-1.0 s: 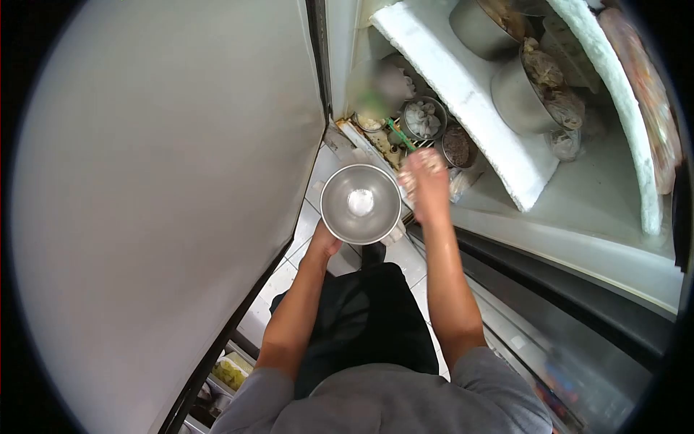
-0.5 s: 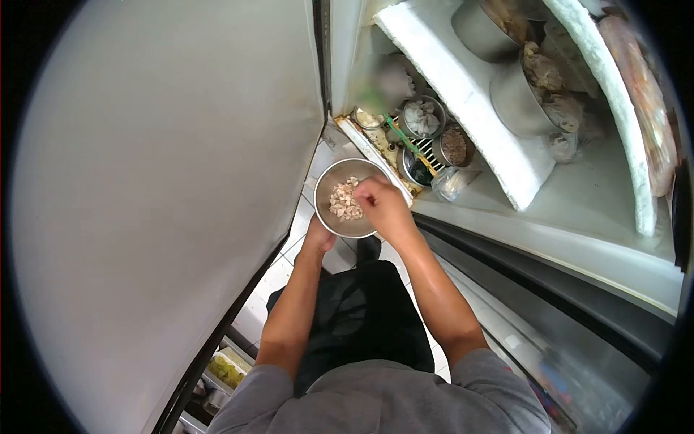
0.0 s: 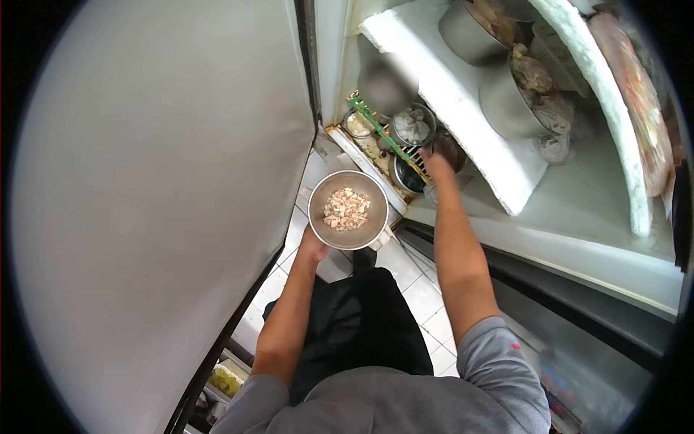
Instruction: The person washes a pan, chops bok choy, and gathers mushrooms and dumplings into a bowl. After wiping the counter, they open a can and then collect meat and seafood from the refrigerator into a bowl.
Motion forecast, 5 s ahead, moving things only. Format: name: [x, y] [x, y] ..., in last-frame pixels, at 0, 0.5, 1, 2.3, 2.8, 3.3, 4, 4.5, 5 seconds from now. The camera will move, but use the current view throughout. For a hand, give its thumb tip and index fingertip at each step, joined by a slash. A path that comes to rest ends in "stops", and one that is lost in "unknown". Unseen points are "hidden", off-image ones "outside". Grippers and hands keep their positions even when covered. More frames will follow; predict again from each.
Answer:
stainless steel mixing bowl: [348, 209] [343, 209] [346, 209] [337, 218] [323, 227] [325, 218] [331, 233] stops
handful of diced pink meat: [346, 209] [342, 209] [344, 209] [338, 218] [325, 226] [326, 218] [333, 231] stops
left hand: [331, 212]/[337, 204] [328, 211]/[333, 204] [329, 214]/[333, 206] [322, 221]/[327, 213] [308, 226]/[315, 220] [310, 217]/[317, 212] [315, 227]/[326, 222] [313, 228]/[323, 224] [311, 223]/[323, 220]
right hand: [424, 149]/[440, 141] [422, 148]/[433, 144] [441, 132]/[445, 137] [434, 163]/[433, 154] [364, 160]/[362, 156] [367, 161]/[364, 152] [489, 126]/[486, 109] [520, 26]/[529, 20] [523, 22]/[532, 17]

